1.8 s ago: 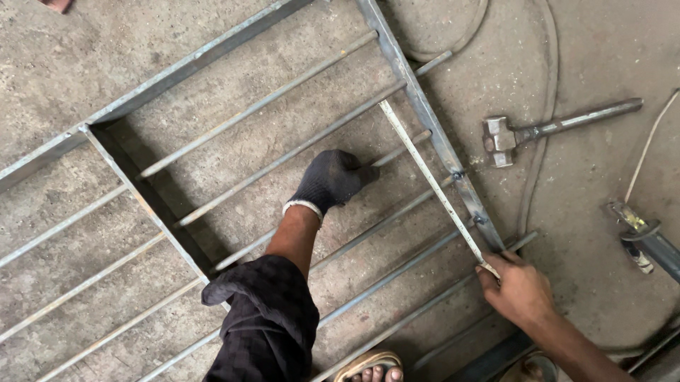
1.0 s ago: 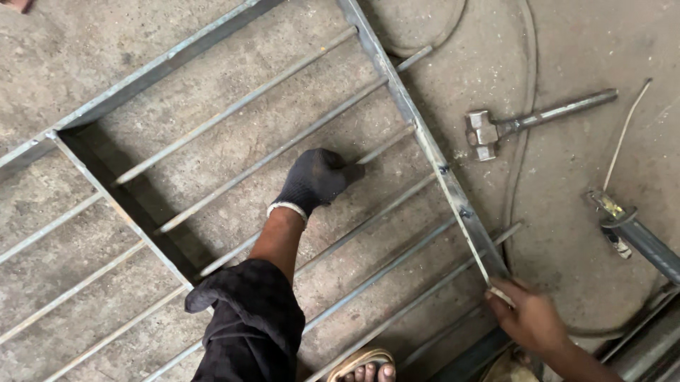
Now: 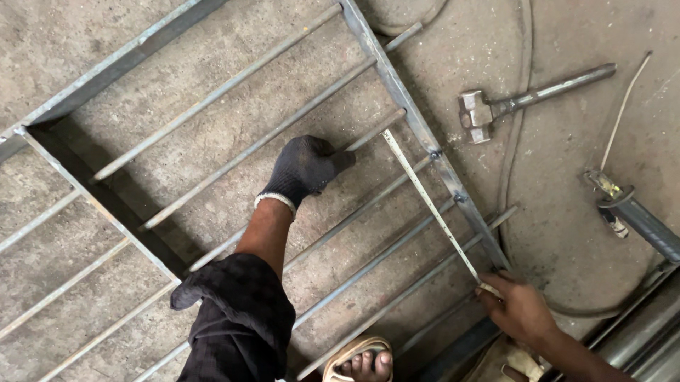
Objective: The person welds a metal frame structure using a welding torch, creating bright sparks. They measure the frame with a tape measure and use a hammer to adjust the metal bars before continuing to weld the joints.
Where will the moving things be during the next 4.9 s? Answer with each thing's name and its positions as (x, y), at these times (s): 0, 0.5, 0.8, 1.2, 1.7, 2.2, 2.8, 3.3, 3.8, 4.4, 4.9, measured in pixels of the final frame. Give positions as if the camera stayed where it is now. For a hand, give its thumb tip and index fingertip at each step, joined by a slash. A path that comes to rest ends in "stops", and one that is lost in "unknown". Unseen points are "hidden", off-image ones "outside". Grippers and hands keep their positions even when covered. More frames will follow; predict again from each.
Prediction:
blue and white tape measure: (491, 291) (495, 284) (503, 294) (449, 321) stops
welding torch (electrode holder): (631, 210) (631, 210) (631, 210) (631, 210) (616, 206) (585, 311) (532, 328) (498, 344) outside outside outside
left hand: (354, 155)/(337, 169) (356, 148)/(338, 161) (356, 146)/(336, 163) (350, 139)/(336, 153) (350, 131)/(339, 148) (356, 120)/(346, 135) (353, 115)/(343, 128) (353, 113)/(342, 131) (359, 110)/(346, 119) (365, 113)/(351, 122) (364, 111)/(350, 121)
right hand: (481, 293)/(480, 278) (484, 286)/(483, 268) (496, 295)/(488, 266) (568, 228)/(586, 215) (607, 196)/(646, 196) (579, 245)/(638, 213) (559, 272)/(608, 242) (537, 282)/(579, 249) (511, 282)/(550, 252) (510, 291)/(551, 269) (498, 294)/(529, 260)

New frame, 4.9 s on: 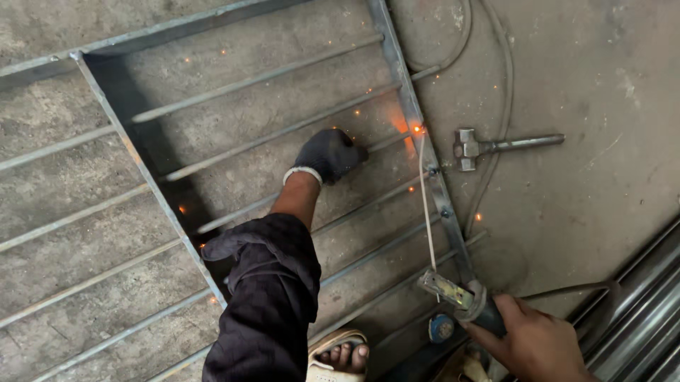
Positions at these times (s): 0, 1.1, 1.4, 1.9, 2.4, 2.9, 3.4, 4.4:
welding torch (electrode holder): (478, 307) (477, 294) (477, 294) (474, 298) (475, 292) (474, 288) (471, 290) (470, 294)
right hand: (472, 328)/(494, 297) (460, 310)/(492, 296) (464, 312)/(492, 297) (461, 317)/(491, 297) stops

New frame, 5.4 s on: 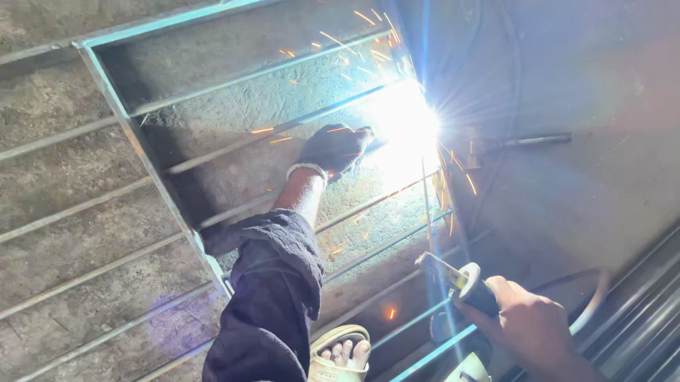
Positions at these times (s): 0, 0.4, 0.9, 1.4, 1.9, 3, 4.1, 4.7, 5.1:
welding torch (electrode holder): (474, 291) (474, 293) (472, 297) (471, 295) (476, 296) (461, 290) stops
left hand: (361, 139)/(360, 147) (364, 136)/(351, 161) (362, 147)/(341, 173) (360, 157)/(344, 173) (358, 164)/(344, 169) (352, 151)/(339, 172) (353, 143)/(333, 170) (351, 157)/(339, 165) (350, 156)/(339, 161)
right hand: (458, 304)/(486, 287) (457, 311)/(488, 293) (464, 317)/(494, 300) (464, 314)/(492, 295) (469, 315)/(500, 299) (453, 311)/(487, 299) (450, 310)/(482, 296) stops

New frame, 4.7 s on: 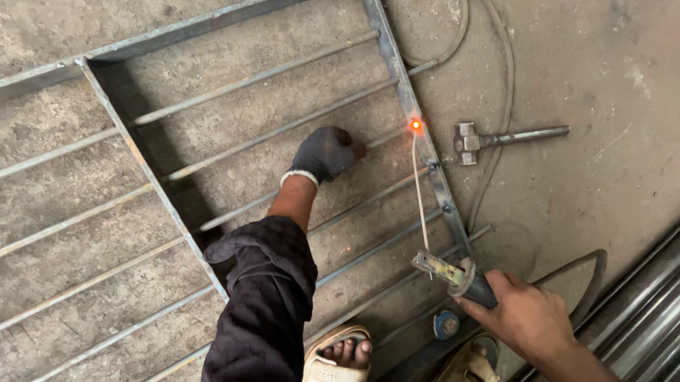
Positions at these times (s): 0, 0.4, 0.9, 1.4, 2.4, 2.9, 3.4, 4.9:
welding torch (electrode holder): (472, 283) (471, 282) (479, 281) (485, 283) (474, 268) (473, 265) (469, 271) (465, 262)
left hand: (364, 147)/(352, 155) (364, 147)/(352, 152) (360, 139)/(347, 129) (371, 152)/(328, 95) (355, 149)/(330, 99) (354, 127)/(326, 97) (342, 114)/(324, 100) (345, 116)/(324, 91)
right hand: (463, 304)/(492, 288) (463, 303)/(495, 291) (469, 300)/(502, 286) (474, 301)/(507, 291) (463, 285)/(487, 267) (469, 282)/(494, 265) (468, 290)/(488, 271) (458, 279)/(484, 263)

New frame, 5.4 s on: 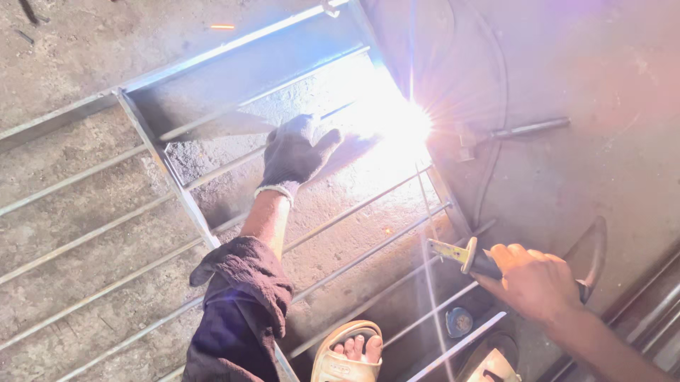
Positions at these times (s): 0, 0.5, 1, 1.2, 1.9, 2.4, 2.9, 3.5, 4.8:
blue and white tape measure: (459, 322) (459, 322) (459, 322) (459, 322) (459, 322) (466, 330) (471, 334) (417, 254) hidden
welding torch (electrode holder): (479, 261) (484, 265) (559, 220) (559, 228) (569, 225) (569, 225) (569, 225) (569, 225) (490, 266)
left hand: (338, 136)/(317, 119) (340, 139)/(319, 121) (348, 193)/(315, 127) (350, 187)/(319, 125) (347, 187)/(316, 132) (350, 183)/(311, 130) (351, 183)/(312, 134) (387, 234)/(392, 220) (326, 208)/(302, 179)
right hand: (478, 279)/(498, 260) (483, 279)/(499, 257) (556, 237)/(583, 232) (561, 249)/(582, 244) (460, 336)/(455, 307) (458, 353)/(455, 333) (451, 354)/(449, 321) (435, 252)/(423, 250) (475, 284)/(496, 255)

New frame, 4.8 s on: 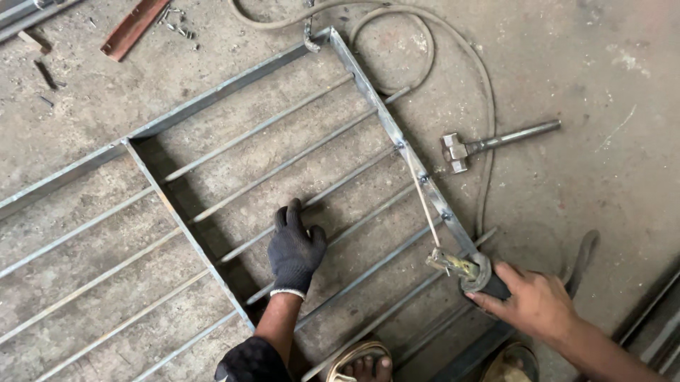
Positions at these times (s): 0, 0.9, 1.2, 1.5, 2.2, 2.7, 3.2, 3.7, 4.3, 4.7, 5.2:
blue and white tape measure: hidden hidden hidden hidden hidden hidden hidden hidden (385, 264) (394, 253) (402, 267)
welding torch (electrode holder): (484, 278) (478, 263) (476, 265) (475, 271) (479, 273) (479, 274) (514, 220) (546, 221) stops
left hand: (317, 223)/(293, 194) (309, 223)/(294, 195) (311, 223)/(292, 195) (317, 222)/(299, 195) (314, 222)/(293, 193) (312, 225)/(294, 193) (312, 226)/(295, 198) (325, 230)/(304, 203) (373, 254)/(378, 241) (378, 250)/(386, 241) (389, 261)/(394, 243)
right hand: (470, 296)/(492, 266) (463, 281)/(477, 243) (462, 281)/(477, 244) (465, 287)/(477, 250) (464, 289)/(484, 261) (458, 288)/(474, 251) (502, 232)/(528, 209) (487, 228)/(494, 212) (394, 268)/(397, 246) (387, 266)/(406, 233) (406, 259)/(401, 251)

